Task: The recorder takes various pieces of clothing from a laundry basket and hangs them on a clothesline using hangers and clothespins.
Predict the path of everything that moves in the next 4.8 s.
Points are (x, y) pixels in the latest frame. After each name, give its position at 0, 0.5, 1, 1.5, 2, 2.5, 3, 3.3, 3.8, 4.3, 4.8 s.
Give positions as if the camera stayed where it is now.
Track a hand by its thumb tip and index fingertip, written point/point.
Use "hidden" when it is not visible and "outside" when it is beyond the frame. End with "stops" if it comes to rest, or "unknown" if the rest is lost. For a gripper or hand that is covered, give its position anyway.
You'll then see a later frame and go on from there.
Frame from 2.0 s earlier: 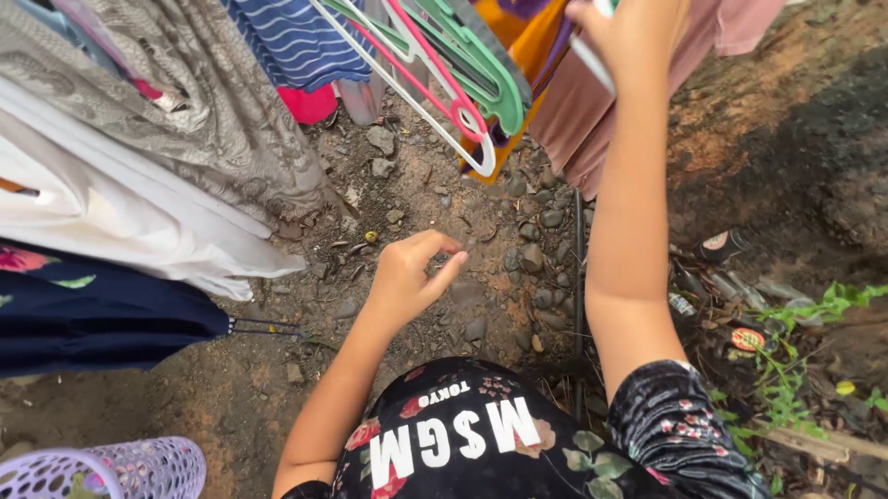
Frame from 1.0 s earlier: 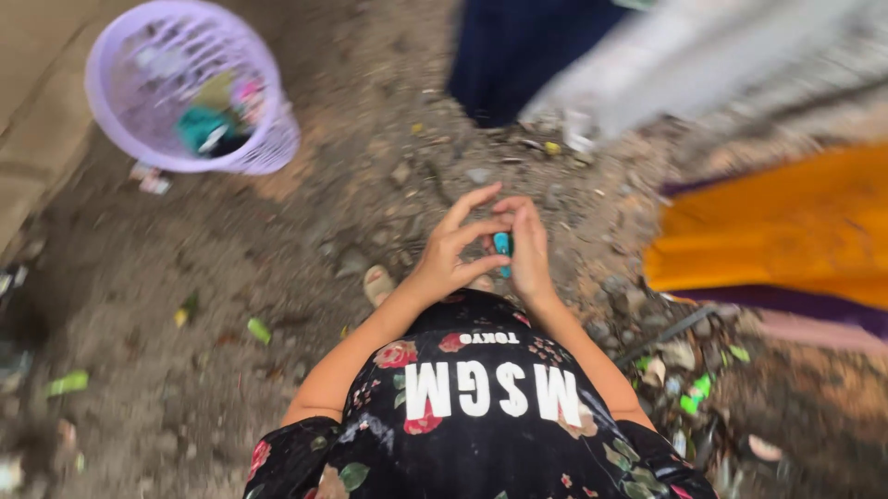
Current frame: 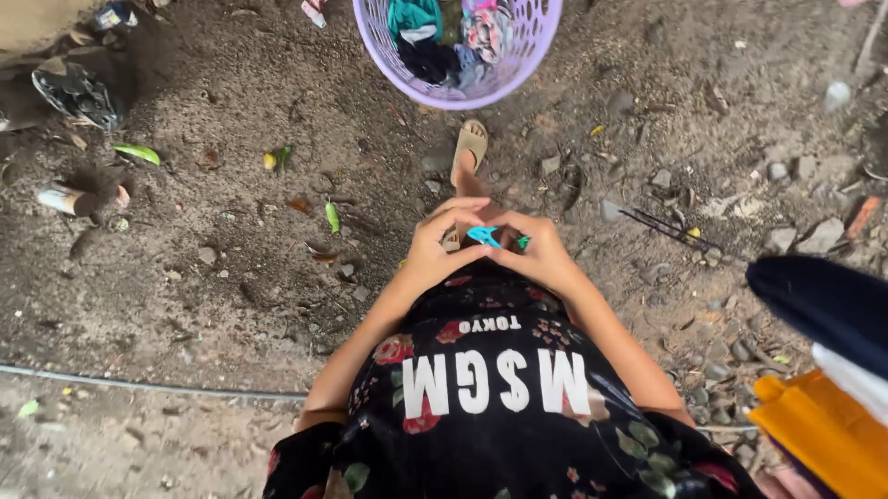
light blue clothespin: (484, 236) (536, 108) (500, 115) (477, 105) (500, 80) (625, 152) (619, 419) (574, 414) (712, 418) outside outside
green clothespin: (523, 243) (559, 115) (520, 117) (486, 118) (502, 91) hidden hidden hidden (705, 431) hidden hidden
teal top: (413, 18) (413, 18) (411, 17) (418, 4) outside outside (644, 288) (610, 331) (696, 356) (867, 352) outside
left hand: (486, 247)/(479, 222) (439, 61)/(429, 46) (416, 60)/(417, 61) (412, 49)/(409, 37) outside outside (584, 90)/(625, 93) (658, 279)/(732, 244) (722, 419)/(803, 449) (877, 184)/outside outside
right hand: (488, 250)/(489, 229) (537, 122)/(524, 119) (497, 120)/(490, 123) (471, 110)/(465, 111) (486, 63)/(480, 81) (612, 126)/(612, 132) (589, 400)/(635, 363) (546, 422)/(547, 398) (706, 390)/(733, 386) outside outside

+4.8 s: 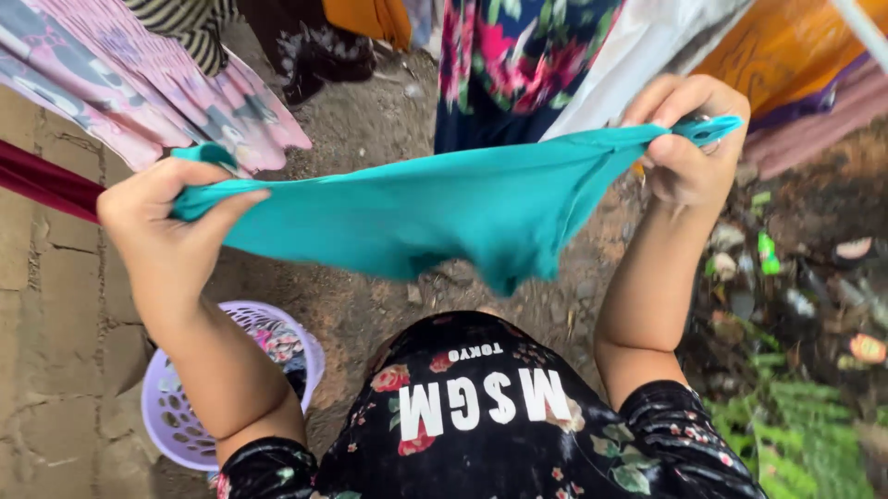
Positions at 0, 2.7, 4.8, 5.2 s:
light blue clothespin: (709, 129) outside hidden hidden
green clothespin: hidden outside outside (396, 138)
teal top: (444, 205) (430, 79) hidden (387, 77)
left hand: (259, 194)/(229, 183) outside unknown
right hand: (659, 144)/(659, 128) outside outside outside

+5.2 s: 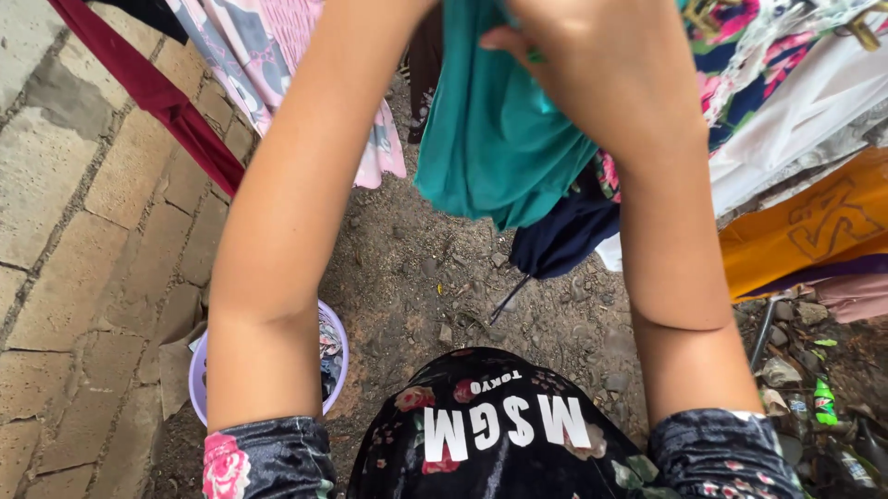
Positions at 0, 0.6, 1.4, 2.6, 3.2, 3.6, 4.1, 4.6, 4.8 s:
green clothespin: (516, 200) (426, 280) (308, 334) (309, 369) (316, 386) (335, 415) (329, 421) (332, 390) (318, 379)
teal top: (497, 139) (411, 150) stops
olive green pants with grey patches: hidden (276, 353) (276, 353) (276, 353) (276, 353) (301, 364) (294, 365) (226, 340) (189, 324)
left hand: (558, 15)/outside (431, 288)/(400, 245) (313, 338)/(295, 331) (317, 376)/(315, 369) (309, 388)/(300, 383) (324, 379)/(318, 371) (316, 385)/(314, 389) (243, 383)/(242, 383) (221, 363)/(228, 353)
right hand: (511, 49)/(533, 19) (466, 244)/(411, 228) (390, 248)/(337, 269) (305, 370)/(299, 365) (321, 388)/(317, 383) (341, 409)/(338, 408) (337, 410)/(333, 416) (319, 389)/(323, 399) (301, 380)/(308, 371)

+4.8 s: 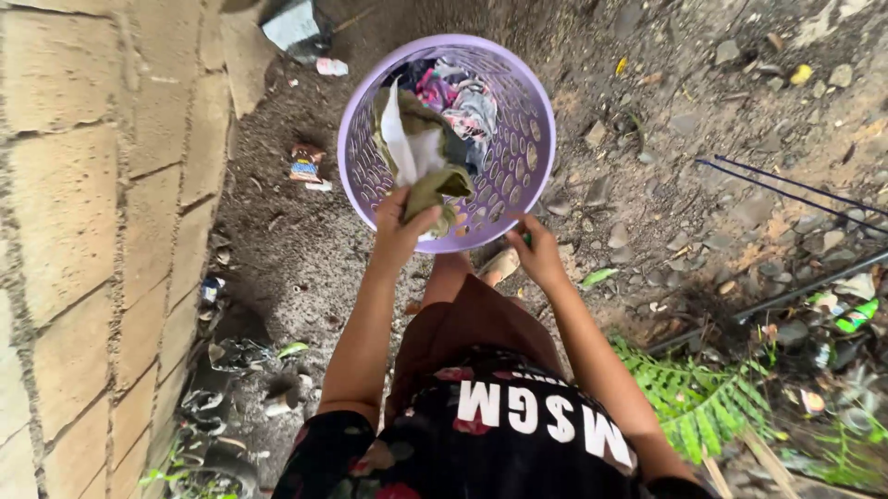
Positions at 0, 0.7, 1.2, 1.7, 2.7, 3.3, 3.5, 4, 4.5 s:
green clothespin: (527, 238) (830, 403) outside outside (818, 430) hidden hidden hidden outside
olive green pants with grey patches: (420, 155) (628, 398) outside (855, 472) (805, 349) outside outside outside outside
left hand: (440, 210)/(439, 185) (526, 381)/(479, 358) outside outside (843, 210)/(848, 202) outside outside outside outside
right hand: (505, 232)/(509, 215) (787, 375)/(777, 384) outside (854, 491)/outside (809, 419)/(817, 408) (775, 465)/(761, 455) (772, 403)/(770, 395) (764, 420)/(770, 416) outside

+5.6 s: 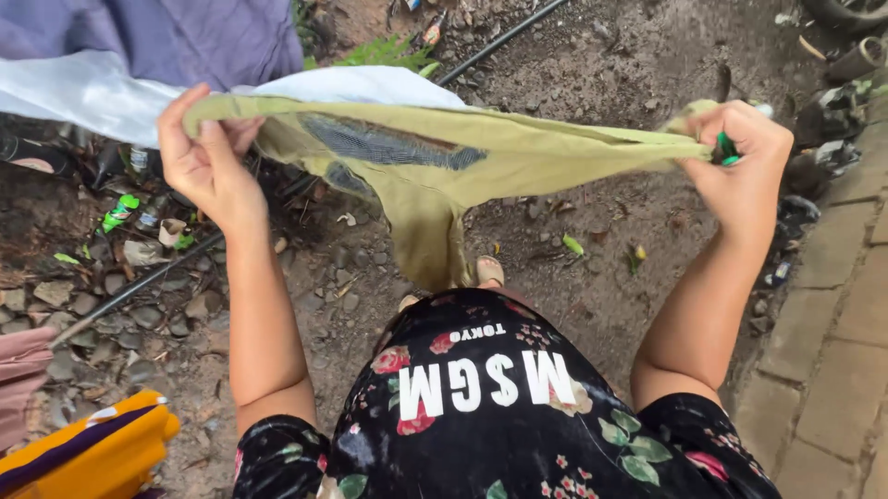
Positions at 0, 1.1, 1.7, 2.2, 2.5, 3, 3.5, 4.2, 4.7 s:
green clothespin: (726, 150) (654, 11) outside outside outside outside outside outside outside
olive green pants with grey patches: (430, 159) (494, 149) (445, 113) (496, 37) (482, 45) (432, 103) (482, 113) (567, 73) (551, 44)
left hand: (208, 118)/(203, 94) (358, 117)/(358, 116) (349, 62)/(342, 67) outside outside outside outside outside outside
right hand: (680, 154)/(702, 157) (617, 18)/outside outside unknown

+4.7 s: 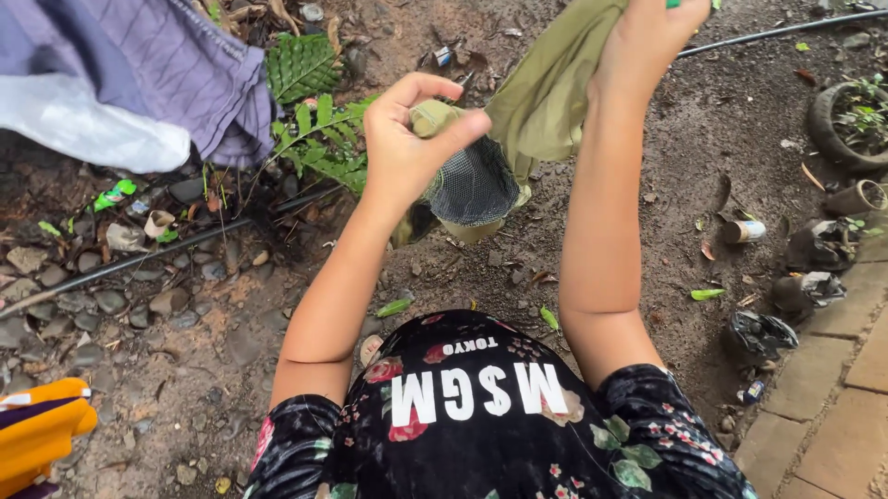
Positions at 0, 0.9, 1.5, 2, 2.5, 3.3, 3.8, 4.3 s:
green clothespin: (673, 4) (593, 167) (527, 159) (540, 41) outside (559, 128) (548, 197) (505, 328)
olive green pants with grey patches: (499, 152) (366, 201) (351, 149) (368, 95) (383, 44) (423, 95) (414, 140) (370, 127)
left hand: (473, 106)/(462, 97) (102, 197)/(130, 205) outside/(41, 102) unknown
right hand: outside (578, 164)/(587, 161) (488, 107)/(492, 92) unknown

